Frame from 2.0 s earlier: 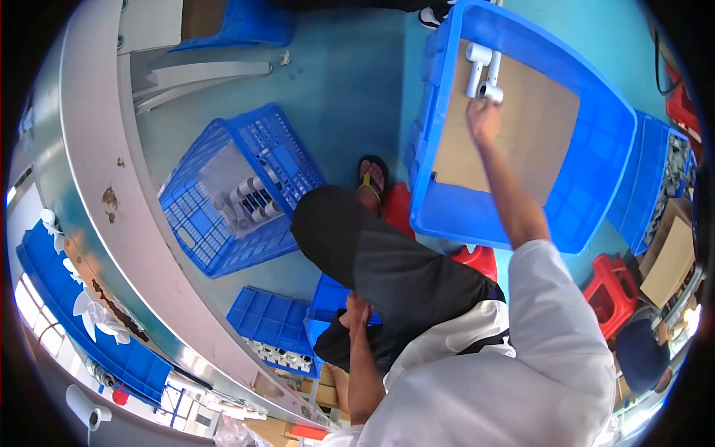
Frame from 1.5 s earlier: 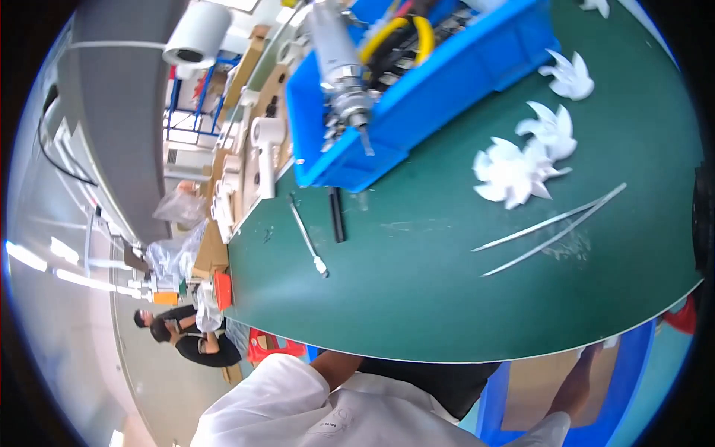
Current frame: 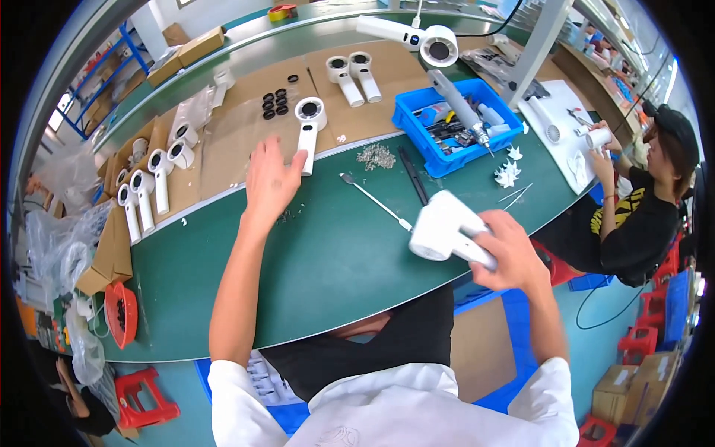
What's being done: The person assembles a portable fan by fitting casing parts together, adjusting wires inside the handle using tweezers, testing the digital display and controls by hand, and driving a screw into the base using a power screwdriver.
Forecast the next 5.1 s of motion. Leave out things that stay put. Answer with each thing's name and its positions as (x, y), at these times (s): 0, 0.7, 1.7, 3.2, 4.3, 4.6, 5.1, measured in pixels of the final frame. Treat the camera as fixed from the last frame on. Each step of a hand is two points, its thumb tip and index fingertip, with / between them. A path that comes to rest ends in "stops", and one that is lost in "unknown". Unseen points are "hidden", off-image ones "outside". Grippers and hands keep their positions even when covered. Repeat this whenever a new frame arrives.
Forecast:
white handheld fan with black cap and display: (308, 126) (304, 139) (300, 188) (303, 215) (307, 216) (300, 217) (296, 218)
white handheld fan with exposed green circuit board: (445, 238) (407, 258) (412, 251) stops
white handheld fan with black cap: (467, 216) (422, 232) (437, 226) stops
left hand: (301, 154)/(277, 142) (311, 151)/(303, 150) (303, 203)/(312, 194) (287, 224)/(314, 216) (305, 236)/(311, 213) (311, 241)/(305, 207) (294, 235)/(299, 210)
right hand: (480, 259)/(481, 234) (448, 263)/(447, 247) (368, 315)/(361, 312) (326, 218)/(318, 212) (329, 219)/(320, 210) (322, 223)/(315, 213) (318, 227)/(310, 215)

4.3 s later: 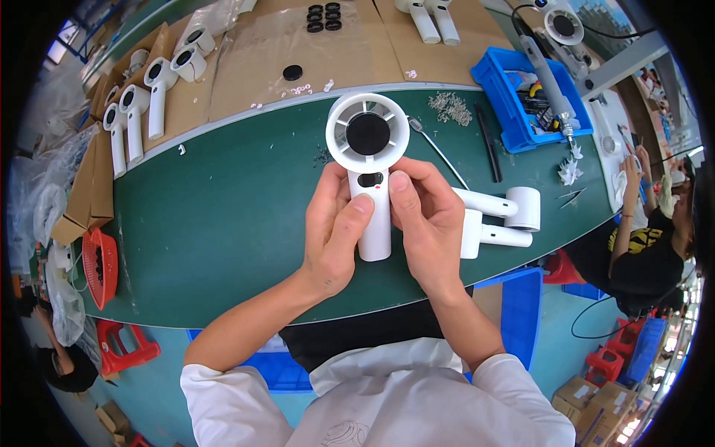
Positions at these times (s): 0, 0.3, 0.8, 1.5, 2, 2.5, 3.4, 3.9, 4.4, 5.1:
white handheld fan with black cap and display: (370, 168) (356, 166) (343, 166) (345, 168) (371, 163) (366, 163) (367, 152) (365, 157) (364, 156) (359, 161)
left hand: (363, 196)/(368, 161) (368, 203)/(359, 151) (340, 189)/(345, 152) (343, 191)/(345, 156) (381, 194)/(374, 159) (381, 190)/(370, 159) (389, 180)/(373, 152) (385, 174)/(372, 151) (387, 193)/(368, 158) (373, 203)/(363, 157)
right hand: (399, 176)/(383, 160) (386, 180)/(373, 161) (376, 182)/(365, 163) (373, 181)/(363, 163) (396, 175)/(383, 161) (393, 175)/(380, 162) (325, 399)/(305, 423) outside/(288, 445) (409, 243)/(401, 211) (384, 226)/(379, 188)

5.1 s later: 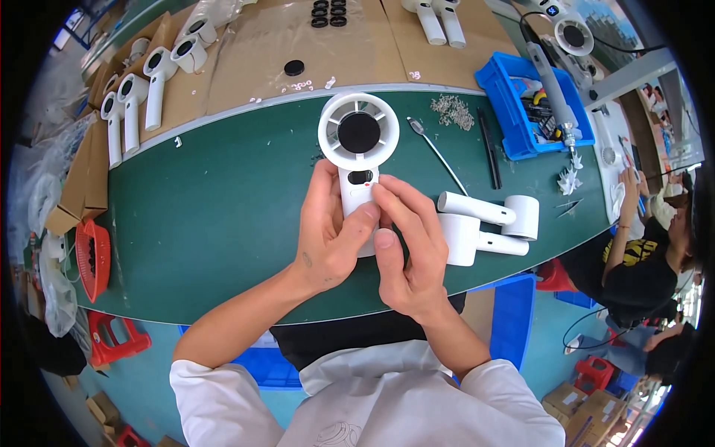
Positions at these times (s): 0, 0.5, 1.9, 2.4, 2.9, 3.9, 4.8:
white handheld fan with black cap and display: (359, 163) (362, 166) (369, 159) (373, 158) (369, 157) (330, 141) (335, 149)
left hand: (371, 207)/(363, 159) (372, 209)/(364, 161) (381, 209)/(368, 161) (385, 210)/(369, 162) (383, 207)/(372, 161) (362, 161)/(339, 153) (372, 171)/(349, 150)
right hand: (382, 231)/(378, 192) (383, 229)/(380, 193) (387, 201)/(395, 191) (387, 202)/(397, 194) (389, 191)/(401, 179) (350, 280)/(346, 268) (358, 269)/(352, 249)

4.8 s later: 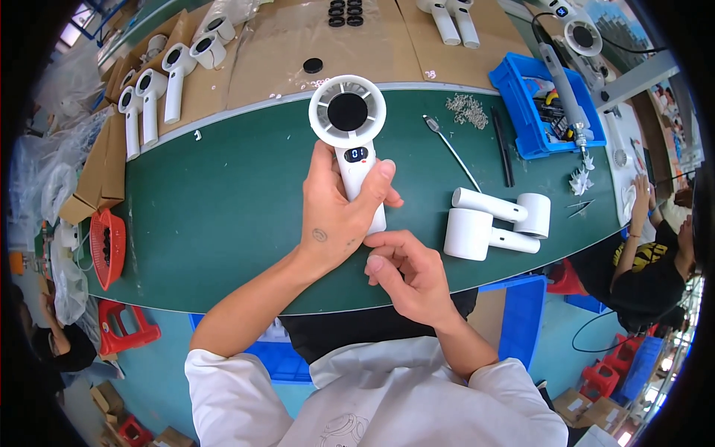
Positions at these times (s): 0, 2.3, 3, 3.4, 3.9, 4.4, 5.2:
white handheld fan with black cap and display: (353, 143) (218, 85) (232, 97) stops
left hand: (389, 165)/(367, 145) (243, 98)/(223, 102) (198, 123)/(191, 126) (304, 128)/(298, 127) (320, 118)/(322, 118) (484, 262)/(508, 222) (475, 259)/(487, 235)
right hand: (373, 261)/(368, 241) (370, 264)/(362, 245) (366, 264)/(358, 248) (365, 265)/(360, 251) (412, 295)/(399, 293) (505, 263)/(500, 251) (551, 293)/(529, 292)

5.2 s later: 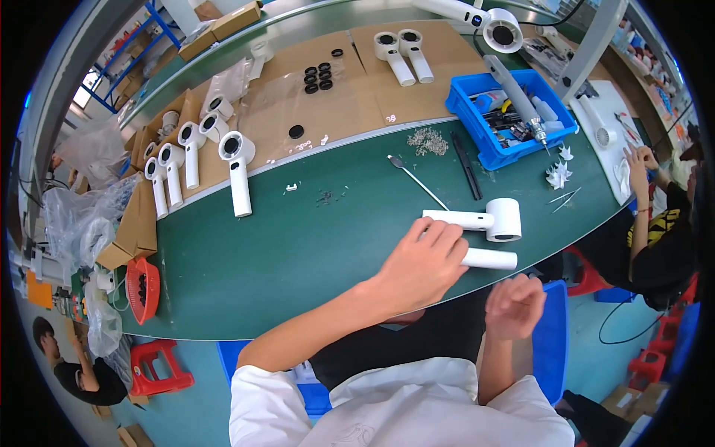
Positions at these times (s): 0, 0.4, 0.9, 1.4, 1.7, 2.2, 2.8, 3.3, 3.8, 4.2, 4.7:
white handheld fan with exposed green circuit board: (464, 257) (378, 199) (341, 185) (345, 186) (344, 187) (344, 186) (242, 343) (189, 344) (125, 338) (114, 333) (234, 169)
left hand: (457, 271)/(461, 246) (365, 200)/(384, 196) (306, 177)/(309, 145) (317, 182)/(308, 143) (314, 183)/(308, 144) (311, 178)/(315, 151) (194, 430)/(171, 388) (187, 427)/(158, 387) (120, 377)/(138, 355) (118, 405)/(124, 372) (227, 193)/(238, 154)
right hand: (539, 287)/(514, 291) (410, 207)/(388, 210) (361, 174)/(327, 201) (368, 179)/(333, 204) (368, 182)/(330, 205) (369, 179)/(335, 202) (331, 208)/(315, 215) (329, 217)/(318, 225) (329, 223)/(323, 231) (321, 228)/(314, 232) (327, 229)/(318, 223)

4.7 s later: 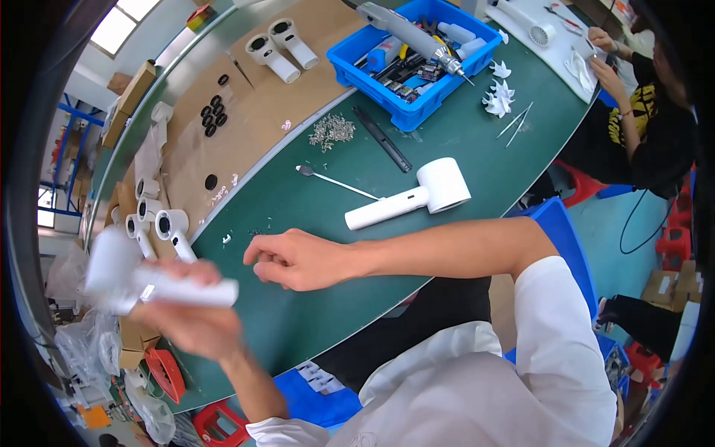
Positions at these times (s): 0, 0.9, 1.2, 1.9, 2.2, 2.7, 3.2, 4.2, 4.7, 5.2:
white handheld fan with exposed green circuit board: (145, 280) (234, 214) (232, 214) (214, 227) (218, 224) (227, 221) (231, 228) (169, 234) (187, 377) (249, 119)
white handheld fan with black cap: (420, 197) (420, 197) (420, 197) (420, 197) (420, 197) (420, 197) (420, 197) (420, 197) (419, 190) (218, 228)
left hand: (148, 306)/(144, 263) (262, 235)/(238, 218) (264, 233)/(240, 220) (238, 241)/(223, 228) (240, 239)/(225, 226) (262, 236)/(232, 226) (266, 241)/(231, 231) (251, 232)/(219, 214) (394, 212)/(394, 177) (249, 219)/(235, 214)
right hand: (259, 277)/(253, 272) (271, 268)/(267, 255) (273, 267)/(270, 250) (259, 284)/(257, 263) (263, 284)/(258, 261) (271, 277)/(261, 252) (275, 280)/(267, 260) (225, 272)/(206, 240) (264, 423)/(213, 381) (252, 149)/(235, 152)

